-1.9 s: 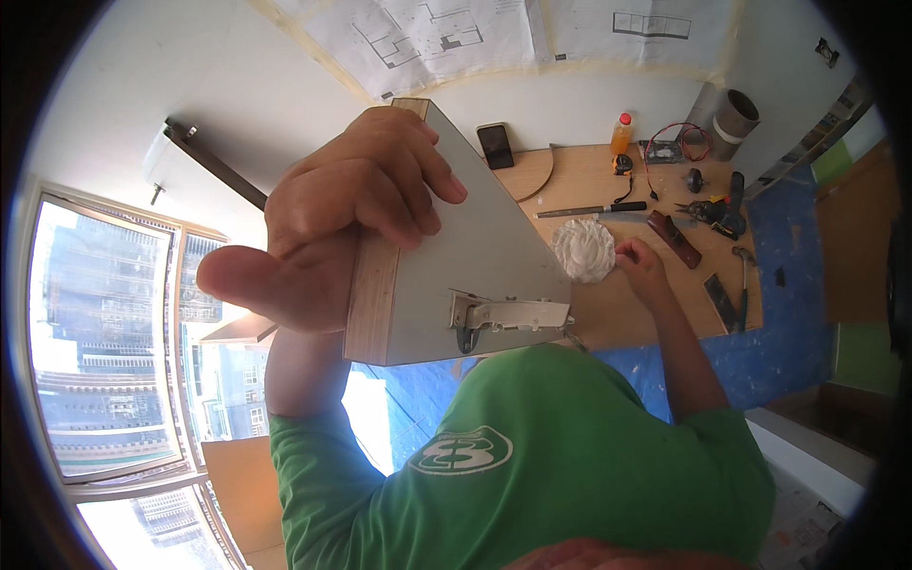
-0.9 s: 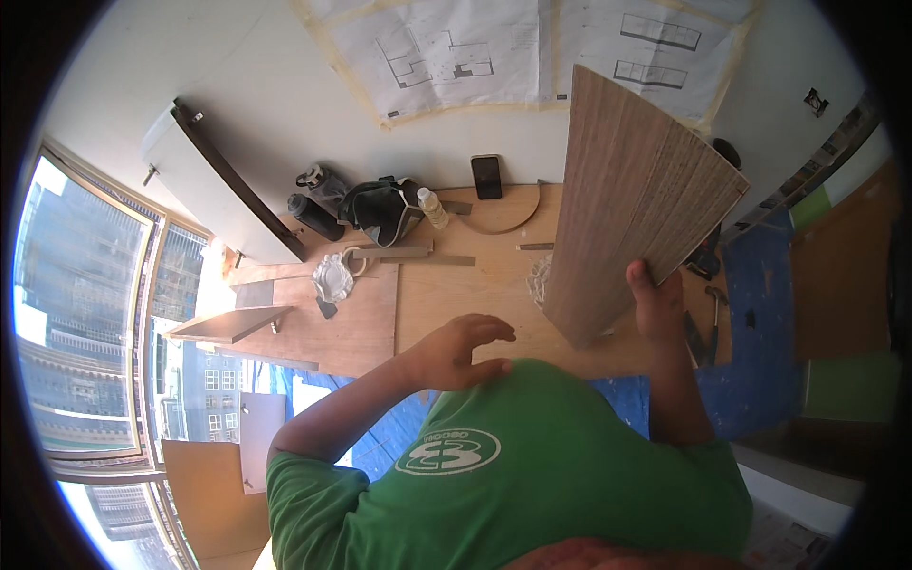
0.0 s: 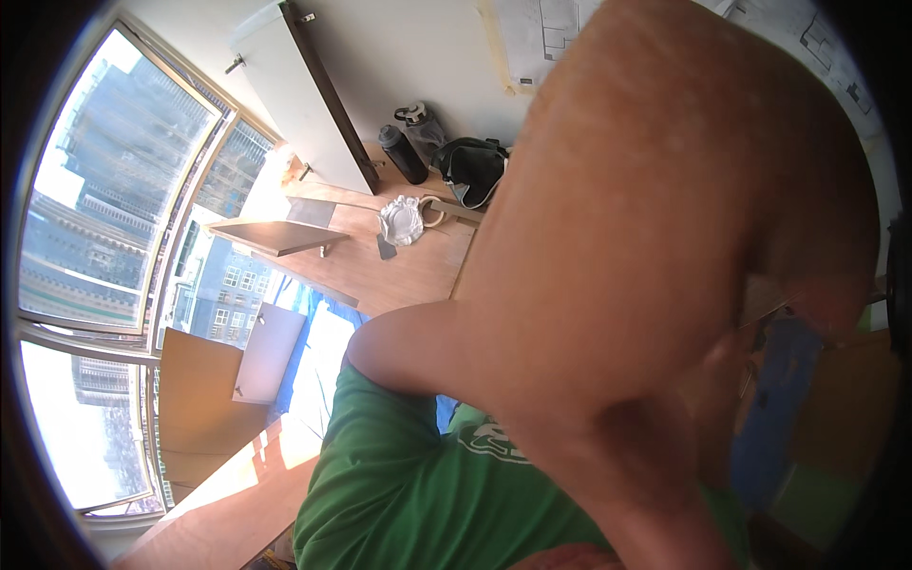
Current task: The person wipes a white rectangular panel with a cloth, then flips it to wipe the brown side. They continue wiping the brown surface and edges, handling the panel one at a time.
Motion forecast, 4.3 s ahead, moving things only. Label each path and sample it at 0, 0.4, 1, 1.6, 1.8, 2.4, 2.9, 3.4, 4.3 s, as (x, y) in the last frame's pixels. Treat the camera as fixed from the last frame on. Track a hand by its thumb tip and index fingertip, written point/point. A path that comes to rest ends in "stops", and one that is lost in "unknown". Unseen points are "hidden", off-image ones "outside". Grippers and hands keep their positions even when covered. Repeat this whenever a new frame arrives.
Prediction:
white and brown wood-grain panel: (782, 227) (798, 214) (754, 218) (717, 223) (693, 215) (658, 240) (552, 280) (448, 315) (467, 322)
left hand: (601, 356)/(598, 273) (570, 382)/(559, 369) (556, 353)/(545, 337) (264, 48)/(229, 42) unknown
right hand: (716, 296)/(724, 270) (714, 290)/(718, 266) (715, 289)/(711, 269) (708, 283)/(704, 266) (692, 283)/(695, 256) (655, 294)/(656, 251) (608, 275)/(602, 268) (632, 270)/(630, 278) (627, 307)/(630, 307)

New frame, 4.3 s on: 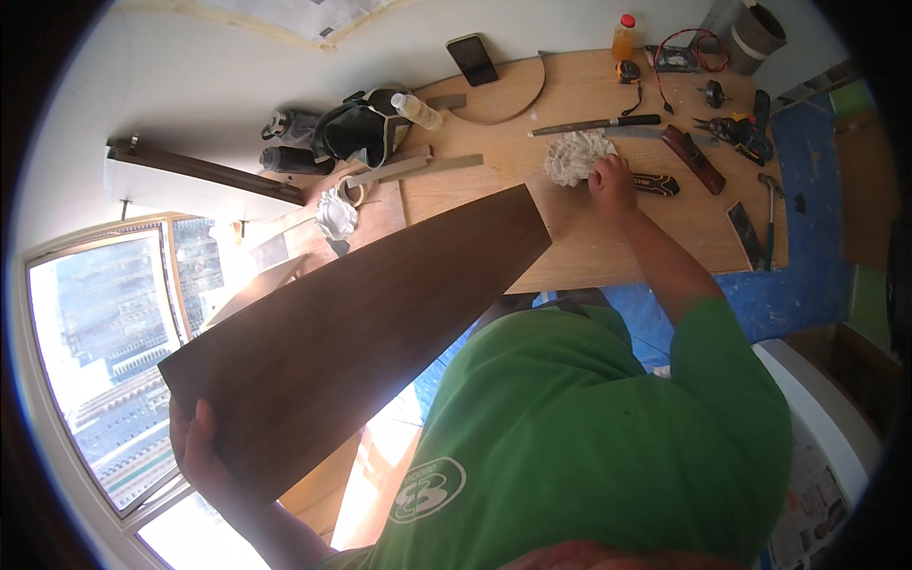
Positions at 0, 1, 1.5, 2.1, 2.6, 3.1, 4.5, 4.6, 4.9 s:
white and brown wood-grain panel: (363, 328) (448, 284) (436, 281) (434, 274) (445, 265) (444, 265) (447, 265) stops
white wiping cloth: (577, 158) (655, 213) (683, 253) (632, 247) (622, 257) (618, 261) stops
left hand: (192, 401)/(196, 367) (245, 304)/(262, 272) (251, 307)/(270, 264) (250, 319)/(260, 259) (251, 329)/(249, 246) (247, 330)/(245, 246) (244, 313)/(235, 223) (246, 311)/(238, 221) (252, 315)/(243, 217)
right hand: (595, 173)/(598, 172) (699, 204)/(681, 193) (685, 248)/(690, 239) (627, 249)/(632, 244) (620, 259)/(624, 257) stops

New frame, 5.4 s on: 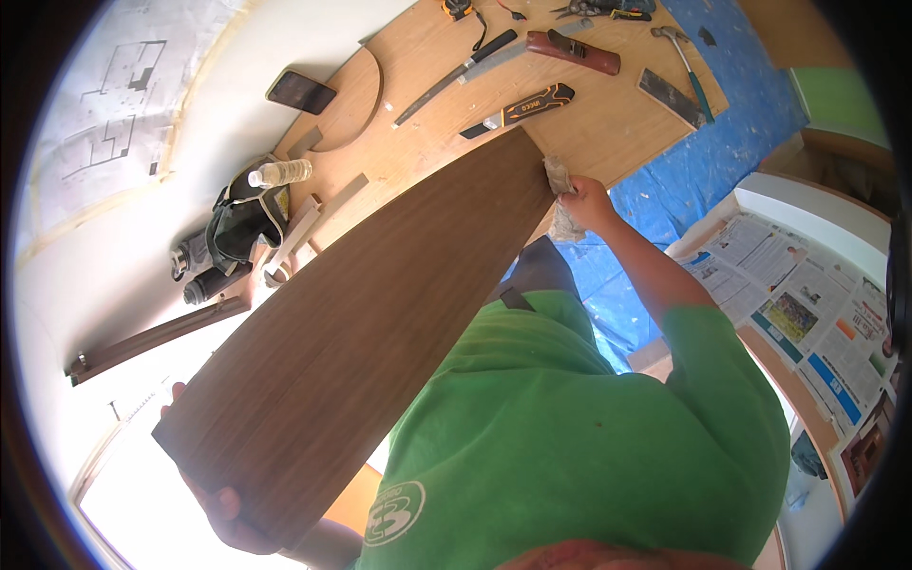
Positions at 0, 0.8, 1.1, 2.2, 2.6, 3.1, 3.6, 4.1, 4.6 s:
white and brown wood-grain panel: (359, 325) (357, 328) (357, 329) (350, 332) (347, 334) (344, 334) (347, 335) (346, 328) (341, 339)
white wiping cloth: (560, 192) (558, 196) (560, 191) (564, 181) (555, 192) (551, 201) (546, 200) (512, 240) (511, 236)
left hand: (217, 491)/(171, 404) (206, 497)/(169, 406) (208, 495)/(168, 409) (214, 495)/(171, 406) (214, 495)/(171, 406) (217, 488)/(148, 413) (212, 490)/(142, 409) stops
right hand: (561, 198)/(569, 194) (558, 202)/(559, 198) (558, 197)/(559, 190) (570, 191)/(570, 181) (561, 201)/(566, 194) (551, 212)/(555, 206) (545, 222)/(555, 218) (517, 268)/(532, 260) (515, 274)/(517, 260)

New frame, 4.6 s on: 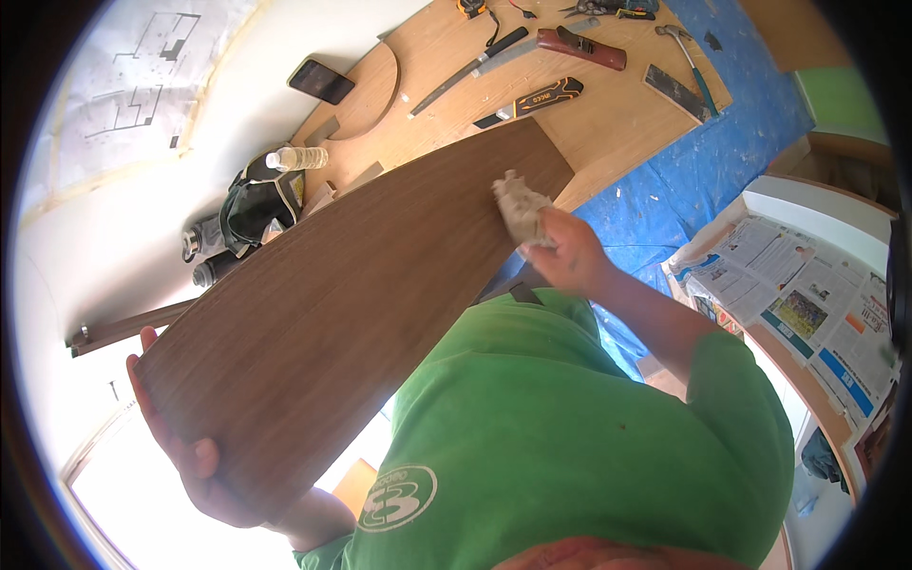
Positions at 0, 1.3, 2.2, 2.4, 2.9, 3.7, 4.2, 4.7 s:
white and brown wood-grain panel: (349, 292) (340, 293) (326, 314) (324, 314) (313, 324) (298, 334) (297, 331) (326, 307)
white wiping cloth: (522, 209) (520, 211) (534, 213) (521, 227) (522, 224) (507, 239) (538, 214) (555, 187)
right hand: (526, 247)/(528, 234) (534, 249)/(528, 234) (529, 228)/(537, 219) (523, 243)/(527, 232) (520, 244)/(530, 236) (511, 260)/(523, 249) (538, 229)/(545, 217) (557, 202)/(568, 195)

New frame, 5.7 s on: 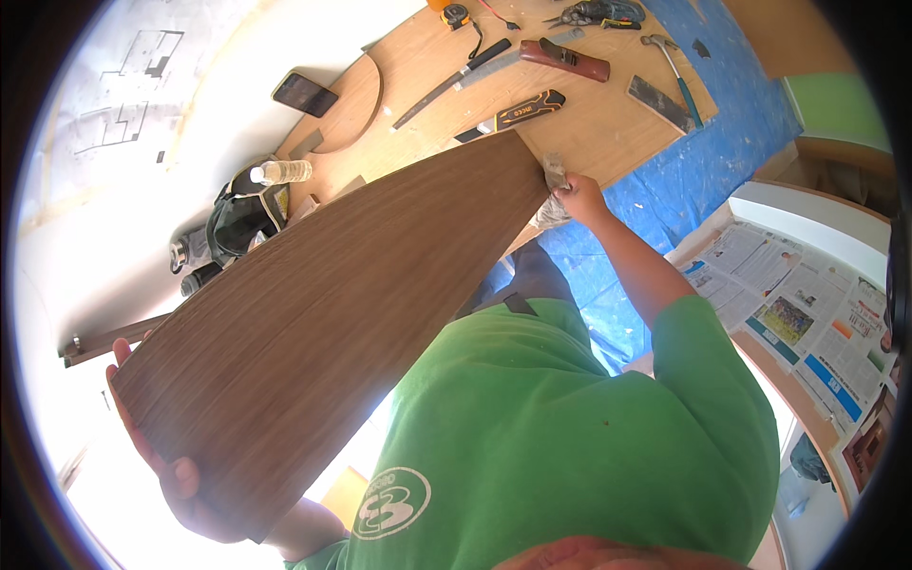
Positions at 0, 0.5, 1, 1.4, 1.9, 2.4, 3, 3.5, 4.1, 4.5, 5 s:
white and brown wood-grain panel: (335, 311) (336, 313) (345, 305) (350, 301) (342, 300) (343, 300) (333, 303) (309, 322) (270, 434) (298, 414) (308, 372)
white wiping cloth: (553, 190) (538, 210) (531, 215) (533, 210) (549, 188) (550, 192) (523, 210) (497, 236) (555, 219) (552, 218) (532, 213)
left hand: (167, 459)/(118, 359) (170, 465)/(114, 366) (168, 462)/(121, 366) (164, 463)/(125, 359) (161, 460)/(114, 355) (162, 462)/(115, 354) (156, 459)/(114, 352) (153, 459)/(95, 359) unknown
right hand: (555, 191)/(562, 186) (536, 214)/(537, 209) (528, 223)/(531, 219) (528, 220)/(527, 216) (549, 189)/(553, 185) (548, 196)/(548, 195) (524, 230)/(526, 222) (499, 271)/(499, 255) (576, 222)/(563, 195) (557, 235)/(545, 205) (532, 236)/(526, 208)

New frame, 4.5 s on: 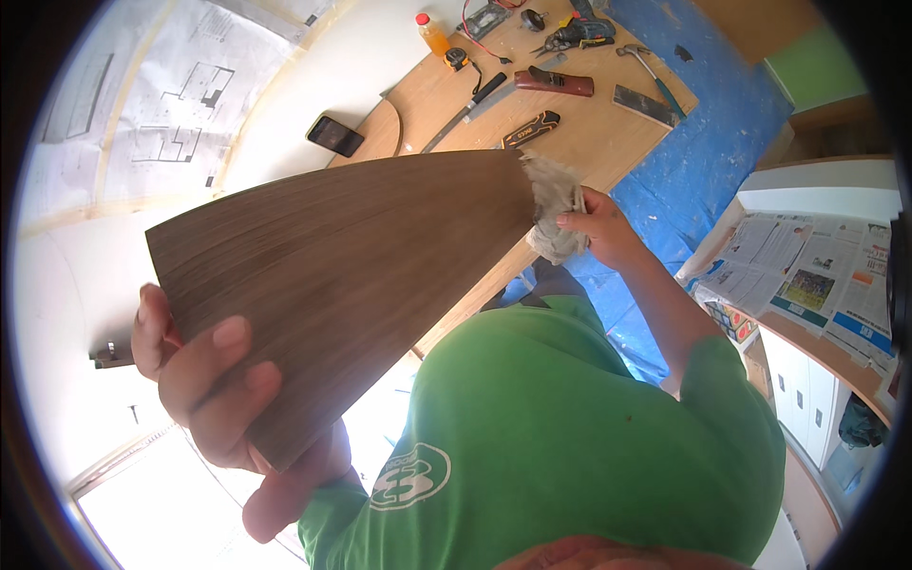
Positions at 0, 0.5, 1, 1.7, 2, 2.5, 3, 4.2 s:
white and brown wood-grain panel: (342, 278) (354, 255) (349, 258) (346, 263) (345, 262) (341, 259) (332, 261) (326, 276)
white wiping cloth: (554, 207) (537, 206) (525, 212) (503, 223) (527, 214) (509, 222) (512, 209) (490, 215)
left hand: (250, 528)/(251, 369) (243, 508)/(259, 379) (250, 504)/(262, 385) (267, 494)/(266, 382) (265, 490)/(267, 383) (269, 489)/(270, 381) (268, 498)/(269, 382) (265, 504)/(266, 392)
right hand: (561, 220)/(547, 198) (540, 225)/(532, 203) (537, 239)/(529, 220) (519, 258)/(513, 237) (530, 238)/(531, 225) (516, 249)/(517, 234) (524, 240)/(522, 226) (530, 237)/(513, 228)

